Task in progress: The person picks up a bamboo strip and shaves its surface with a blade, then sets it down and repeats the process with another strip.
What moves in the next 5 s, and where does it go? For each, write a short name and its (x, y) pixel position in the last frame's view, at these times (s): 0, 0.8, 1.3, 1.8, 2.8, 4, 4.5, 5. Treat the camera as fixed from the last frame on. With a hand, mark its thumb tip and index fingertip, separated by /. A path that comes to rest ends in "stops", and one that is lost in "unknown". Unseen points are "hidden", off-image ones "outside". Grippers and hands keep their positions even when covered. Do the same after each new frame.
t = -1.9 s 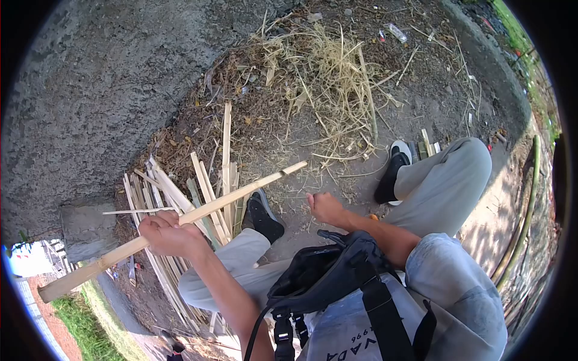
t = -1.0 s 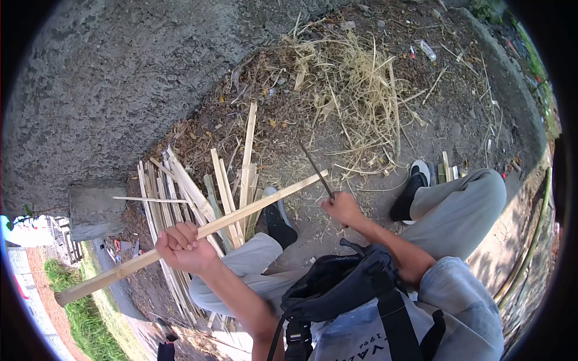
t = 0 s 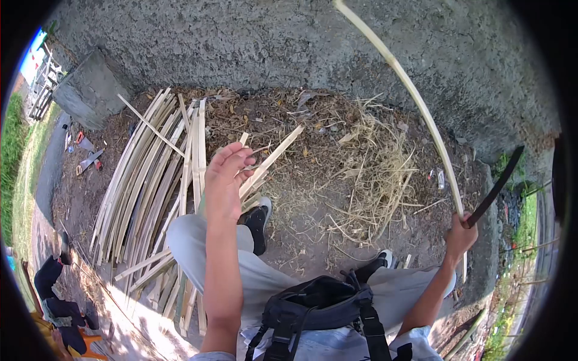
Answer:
pale shaved bamboo strip: (426, 116) (369, 360) hidden hidden hidden hidden hidden hidden
dark machete with wooden handle: (495, 191) outside outside (398, 337) hidden hidden hidden hidden
left hand: (240, 155)/(238, 145) (243, 175)/(244, 170) (190, 175)/(198, 175) (120, 225)/(127, 228) (183, 254)/(181, 256) (184, 248)/(179, 248) (183, 251)/(177, 249) (173, 238)/(166, 235)
right hand: (457, 214)/(461, 221) outside outside (381, 338)/(379, 344) (374, 309)/(371, 318) (376, 304)/(374, 312) (374, 297)/(372, 306) (379, 304)/(376, 313)

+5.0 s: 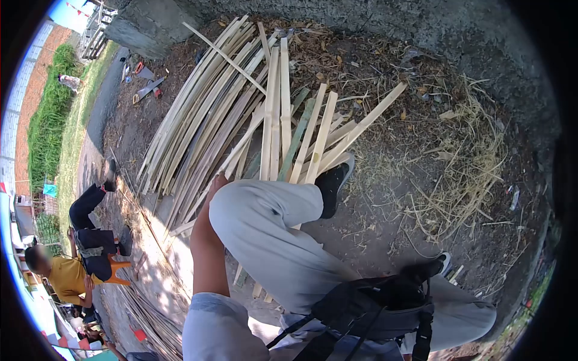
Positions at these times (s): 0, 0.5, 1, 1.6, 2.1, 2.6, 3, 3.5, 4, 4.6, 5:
dark machete with wooden handle: hidden hidden hidden hidden hidden (518, 222) (528, 231) stops
green-backed bamboo strip with knot: (238, 152) (241, 145) (226, 147) (144, 90) outside (435, 60) (409, 45) (416, 74) (408, 63) (420, 62) (425, 64)
left hand: (232, 180)/(224, 175) (224, 174)/(216, 161) (211, 170)/(208, 167) (161, 118)/(157, 117) outside (463, 144)/(458, 102) (446, 125)/(438, 96) (442, 157)/(443, 137) (424, 149)/(425, 132) (415, 148)/(425, 144) (428, 159)/(430, 146)
right hand: (417, 309)/(410, 316) (419, 309)/(411, 317) (423, 311)/(415, 318) (440, 327)/(431, 331) unknown

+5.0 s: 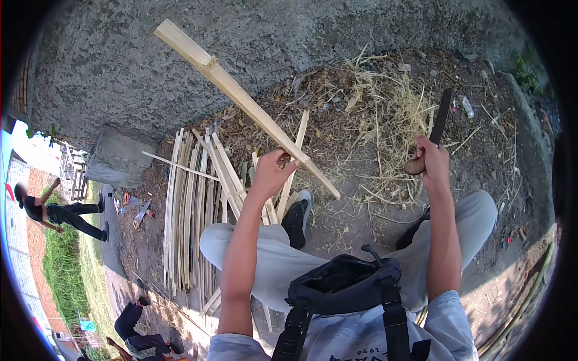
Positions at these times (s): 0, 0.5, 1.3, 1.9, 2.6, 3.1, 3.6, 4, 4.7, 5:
green-backed bamboo strip with knot: (256, 112) (247, 119) (238, 126) (238, 127) (235, 128) (235, 139) stops
left hand: (294, 163)/(293, 154) (278, 145)/(271, 131) (239, 138)/(241, 131) (237, 139)/(240, 141) (234, 138)/(240, 139) (234, 138)/(243, 142) (232, 135)/(236, 142) (236, 135)/(236, 142) (235, 136)/(246, 143) (236, 136)/(250, 145)

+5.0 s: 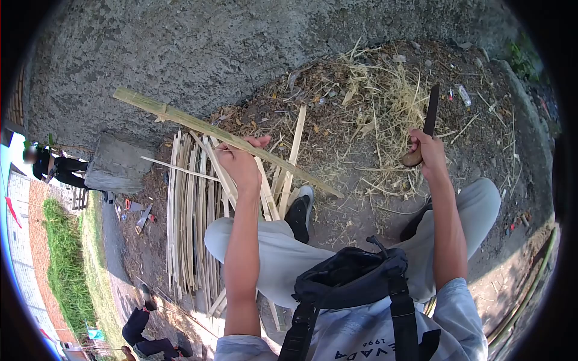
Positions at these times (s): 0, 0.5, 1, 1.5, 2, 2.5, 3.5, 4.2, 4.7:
dark machete with wooden handle: (430, 122) (428, 123) (430, 122) (411, 134) (408, 141) (375, 128) (334, 150) (362, 98) (367, 98)
green-backed bamboo strip with knot: (233, 140) (233, 141) (237, 127) (242, 142) (246, 151) (257, 129) (249, 123) (281, 97) (285, 94)
left hand: (234, 134)/(249, 141) (231, 135)/(245, 139) (238, 129)/(243, 133) (232, 130)/(223, 135) (234, 133)/(234, 123) (251, 101)/(259, 98) (248, 96)/(238, 100) (310, 112)/(304, 97) (314, 107)/(307, 92)
right hand: (412, 129)/(414, 137) (410, 131)/(412, 137) (412, 130)/(413, 137) (403, 157)/(410, 158) (407, 166)/(408, 161) (383, 156)/(389, 162) (341, 180)/(354, 190) (330, 163)/(354, 140) (344, 149)/(360, 143)

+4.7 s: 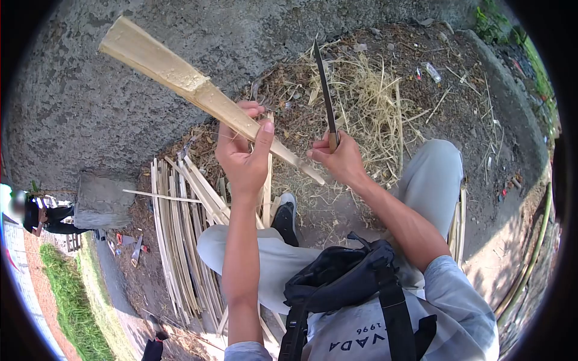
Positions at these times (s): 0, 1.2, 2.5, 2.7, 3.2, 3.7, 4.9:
dark machete with wooden handle: (326, 97) (295, 170) (307, 177) (281, 185) (286, 189) (301, 181) (321, 186)
green-backed bamboo strip with knot: (233, 116) (202, 168) (218, 183) (211, 196) (227, 209) (228, 210) (218, 196)
left hand: (264, 123)/(254, 109) (184, 152)/(190, 159) (220, 164)/(222, 192) (216, 180)/(218, 204) (239, 200)/(228, 217) (239, 206)/(228, 218) (208, 185)/(208, 206)
right hand: (310, 155)/(326, 145) (303, 182)/(321, 188) (316, 185)/(331, 198) (304, 194)/(316, 204) (307, 203)/(315, 213) (311, 198)/(318, 209) (323, 201)/(330, 211)

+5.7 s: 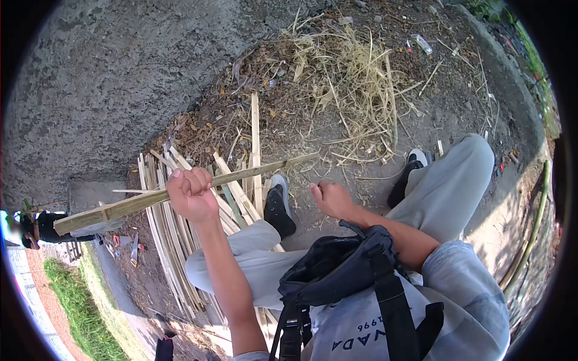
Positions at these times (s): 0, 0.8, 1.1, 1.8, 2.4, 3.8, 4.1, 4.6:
dark machete with wooden handle: (305, 176) (309, 166) (282, 174) (310, 169) (282, 153) (280, 160) (284, 160) (297, 158)
left hand: (174, 171)/(185, 197) (175, 172)/(184, 197) (182, 171)/(187, 195) (175, 172)/(181, 196) (198, 182)/(198, 202) (178, 168)/(192, 192) (173, 167)/(188, 190) (186, 169)/(193, 196)
right hand: (313, 186)/(321, 195) (316, 182)/(324, 193) (303, 189)/(313, 197) (313, 185)/(323, 191) (295, 175)/(303, 190) (295, 178)/(303, 185) (299, 178)/(308, 187) (308, 174)/(316, 188)

